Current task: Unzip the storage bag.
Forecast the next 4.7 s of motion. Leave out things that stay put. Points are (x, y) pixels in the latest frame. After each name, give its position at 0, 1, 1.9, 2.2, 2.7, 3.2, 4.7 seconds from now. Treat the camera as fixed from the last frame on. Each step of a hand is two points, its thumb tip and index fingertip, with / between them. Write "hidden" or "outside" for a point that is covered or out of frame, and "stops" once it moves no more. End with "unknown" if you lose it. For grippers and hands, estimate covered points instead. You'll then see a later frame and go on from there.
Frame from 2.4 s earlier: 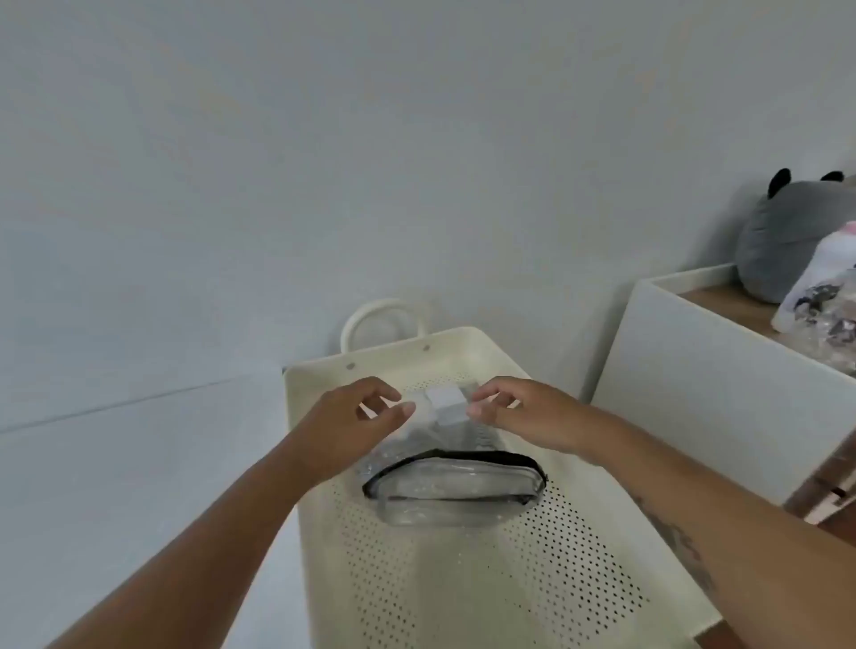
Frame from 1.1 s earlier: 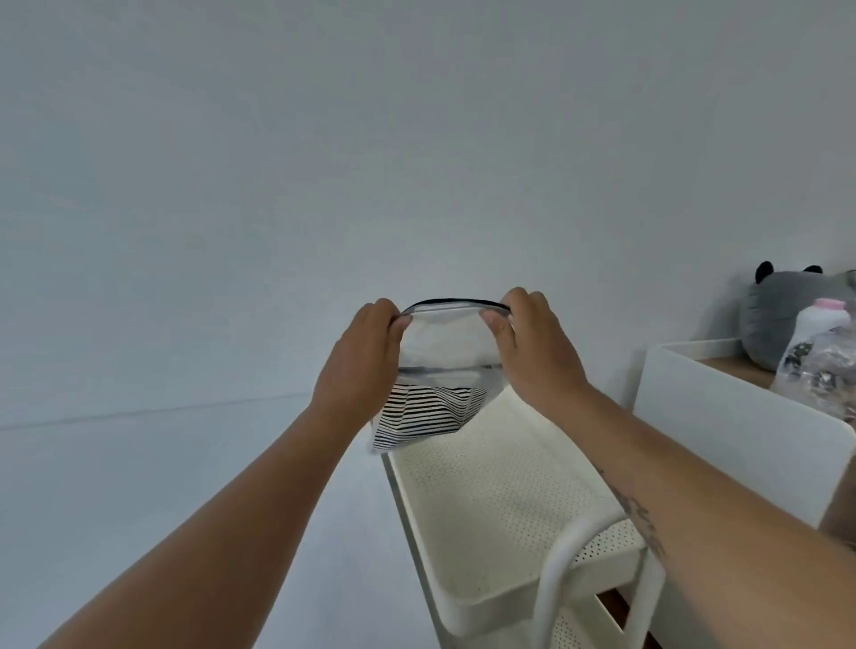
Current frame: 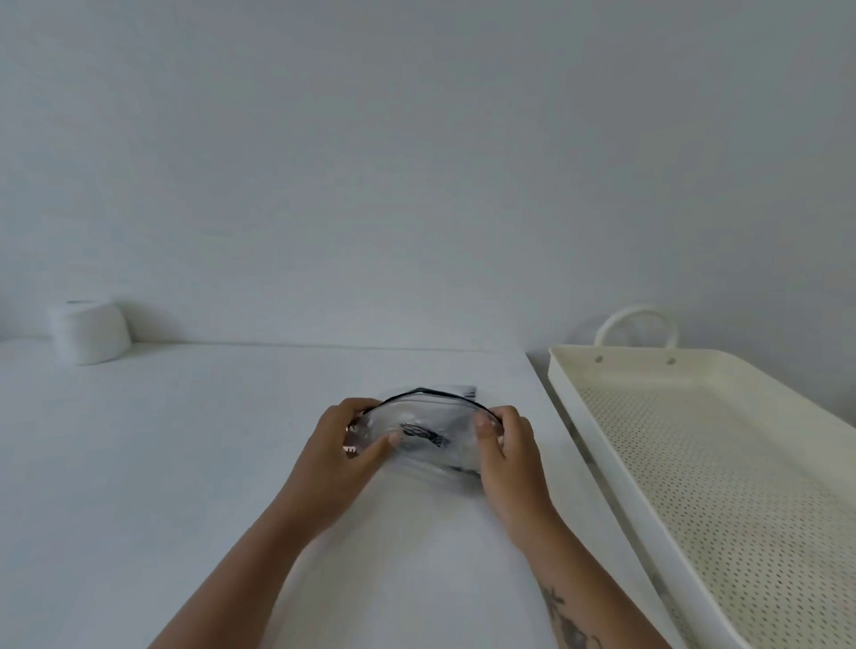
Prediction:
clear zip storage bag with black stripes: (425, 431) (413, 416) (414, 404) (410, 405) (417, 410) (405, 403) (416, 412)
left hand: (395, 433)/(386, 410) (346, 401)/(346, 402) (360, 394)/(348, 389) (353, 387)/(350, 384) (349, 396)/(351, 399) (322, 370)/(320, 385) (354, 399)/(340, 407)
right hand: (477, 415)/(476, 425) (487, 426)/(479, 427) (485, 410)/(493, 389) (474, 417)/(490, 396) (485, 413)/(499, 419) (464, 411)/(480, 378) (487, 406)/(501, 414)

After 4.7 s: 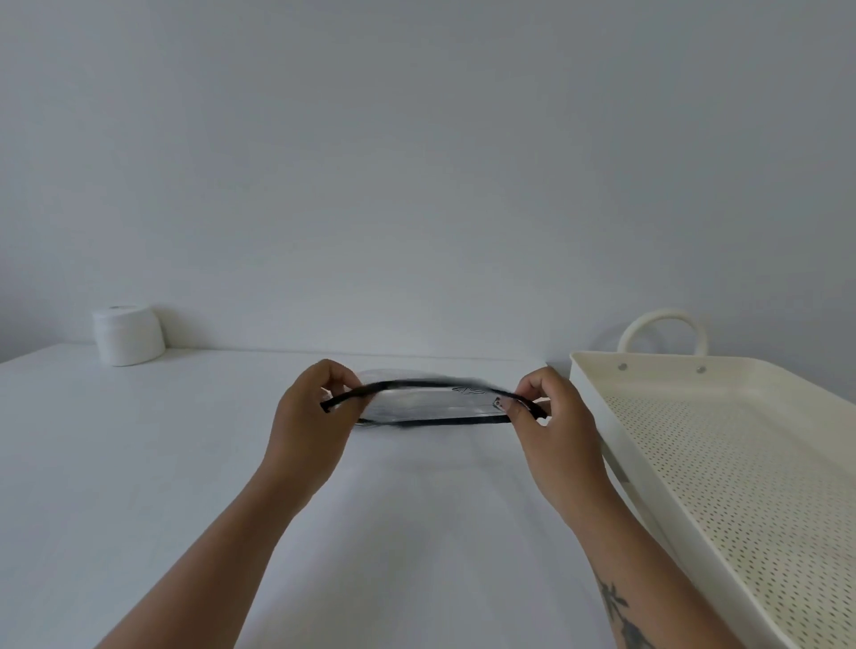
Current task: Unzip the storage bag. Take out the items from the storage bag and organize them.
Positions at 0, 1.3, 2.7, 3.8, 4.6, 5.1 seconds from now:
clear zip storage bag with black stripes: (431, 401) (433, 409) (419, 441) (424, 445) (405, 430) (416, 424)
left hand: (369, 388)/(355, 394) (407, 387)/(406, 394) (430, 408)/(438, 414) (439, 424)/(438, 430) stops
right hand: (504, 398)/(517, 405) (486, 408)/(487, 417) (459, 401)/(457, 409) (457, 414)/(450, 419) (454, 417)/(448, 420) (463, 413)/(455, 419)

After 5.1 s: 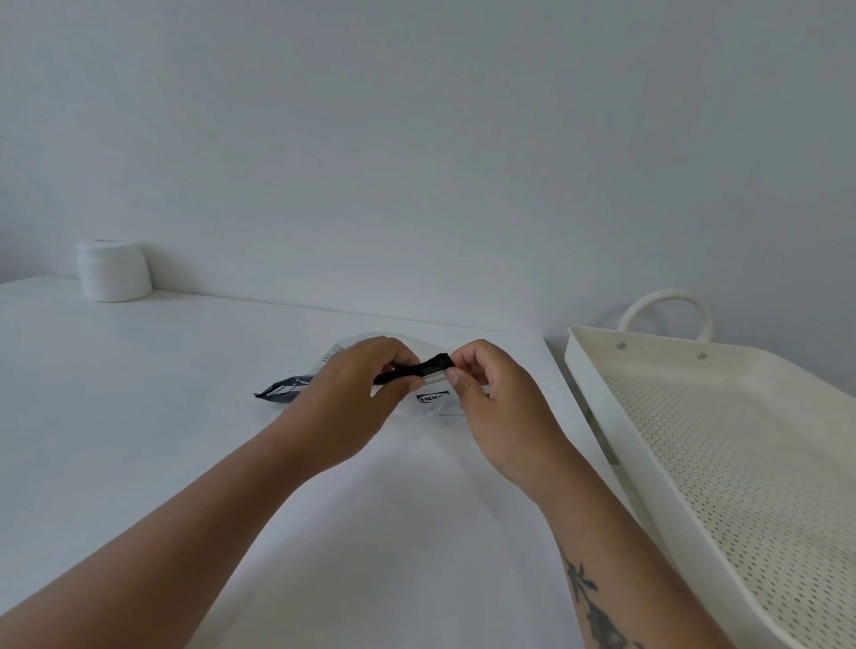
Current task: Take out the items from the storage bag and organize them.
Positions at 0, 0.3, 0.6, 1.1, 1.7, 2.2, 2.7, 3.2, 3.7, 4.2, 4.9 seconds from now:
clear zip storage bag with black stripes: (399, 375) (407, 377) (400, 373) (400, 376) (408, 377) (411, 379) (431, 363) (434, 374) (437, 377) (428, 373) (434, 376)
left hand: (417, 374)/(419, 379) (409, 374)/(411, 381) (419, 379)/(419, 374) (419, 379)/(421, 381) (409, 378)/(410, 380) (419, 386)/(421, 386) (437, 389)/(439, 388) (427, 390)/(431, 391) (428, 391)/(432, 390) (412, 382)/(413, 385) (426, 394)/(432, 394)
right hand: (450, 367)/(441, 374) (435, 380)/(433, 377) (450, 370)/(446, 374) (447, 376)/(443, 384) (444, 387)/(440, 388) (456, 386)/(451, 394) (443, 392)/(444, 396) (452, 396)/(449, 388) (447, 394)/(447, 398) (460, 387)/(463, 394) (452, 386)/(444, 392)

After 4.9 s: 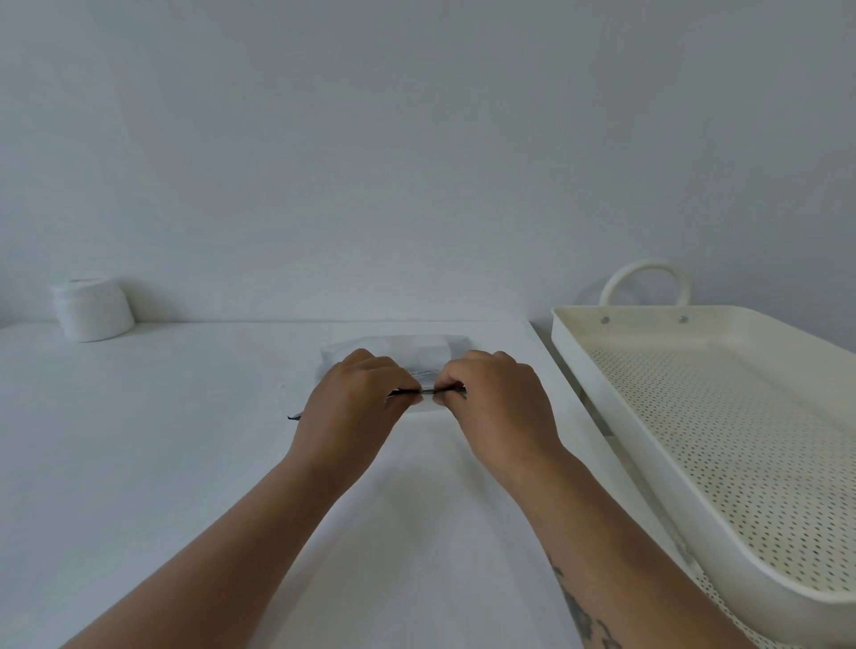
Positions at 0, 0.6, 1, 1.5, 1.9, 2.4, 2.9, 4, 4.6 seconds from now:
left hand: (417, 392)/(423, 391) (409, 390)/(405, 379) (405, 391)/(407, 393) (417, 392)/(413, 394) (406, 389)/(401, 393) (414, 398)/(409, 380) (415, 401)/(407, 383) (404, 370)/(400, 366) (400, 365)/(401, 363)
right hand: (441, 381)/(434, 388) (460, 377)/(454, 385) (431, 390)/(426, 379) (437, 383)/(434, 391) (456, 383)/(453, 381) (440, 389)/(444, 395) (424, 378)/(423, 381) (438, 372)/(439, 378) (431, 382)/(436, 387)

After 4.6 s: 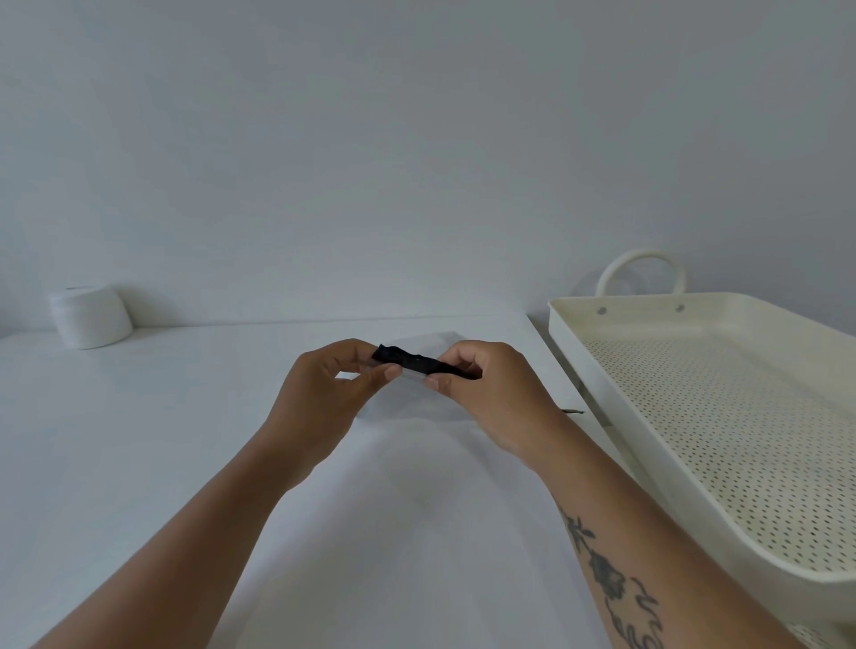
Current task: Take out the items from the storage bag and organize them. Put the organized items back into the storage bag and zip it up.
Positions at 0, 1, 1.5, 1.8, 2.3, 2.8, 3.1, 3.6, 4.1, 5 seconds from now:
clear zip storage bag with black stripes: (416, 381) (415, 383) (414, 383) (415, 382) (412, 380) (418, 371) (417, 383) (434, 411) (442, 445) (436, 453)
left hand: (395, 362)/(397, 359) (395, 366)/(397, 366) (396, 367)/(398, 374) (401, 376)/(399, 371) (395, 373)/(389, 377) (381, 413)/(388, 412) (398, 437)/(404, 417) (416, 404)/(420, 377) (422, 391)/(400, 392) (403, 410)/(393, 374)
right hand: (427, 378)/(432, 383) (431, 379)/(432, 385) (430, 379)/(433, 387) (427, 381)/(435, 390) (423, 384)/(421, 379) (439, 391)/(448, 406) (473, 347)/(444, 357) (431, 408)/(456, 363) (440, 402)/(447, 399) (423, 391)/(423, 359)

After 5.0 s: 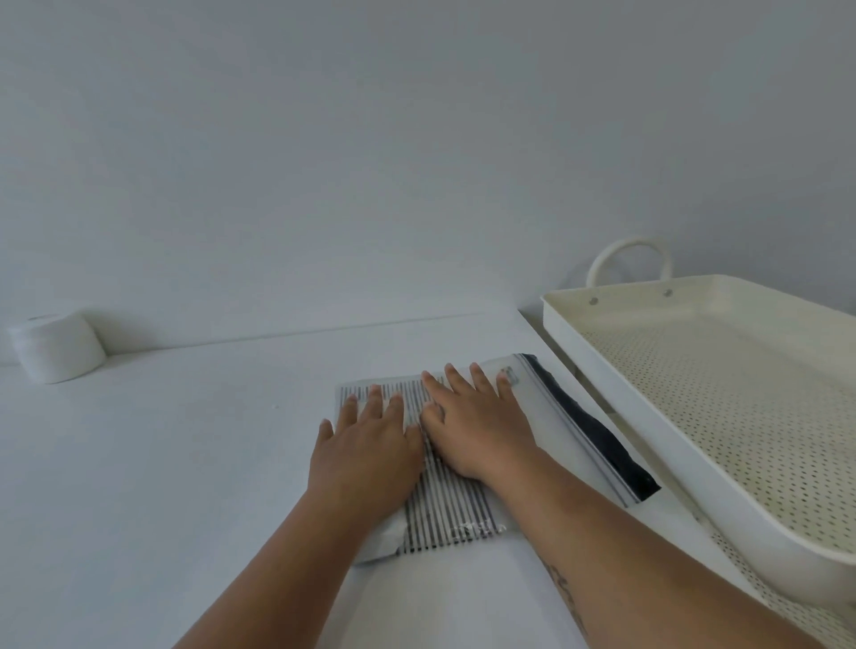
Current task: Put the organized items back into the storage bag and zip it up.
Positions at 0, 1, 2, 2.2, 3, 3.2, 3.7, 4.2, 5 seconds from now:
clear zip storage bag with black stripes: (448, 462) (457, 460) (469, 465) (470, 466) (452, 475) (452, 475) (457, 475) (469, 471) (464, 475)
left hand: (412, 421)/(396, 384) (418, 426)/(400, 393) (454, 440)/(435, 399) (456, 441)/(421, 402) (424, 428)/(395, 399) (423, 428)/(395, 400) (423, 427)/(398, 398) (465, 459)/(402, 414) (423, 461)/(400, 423)
right hand: (429, 399)/(425, 365) (437, 405)/(433, 376) (488, 403)/(489, 372) (486, 402)/(487, 371) (447, 412)/(438, 382) (445, 413)/(447, 381) (474, 430)/(460, 400) (494, 466)/(486, 420) (421, 409)/(406, 384)

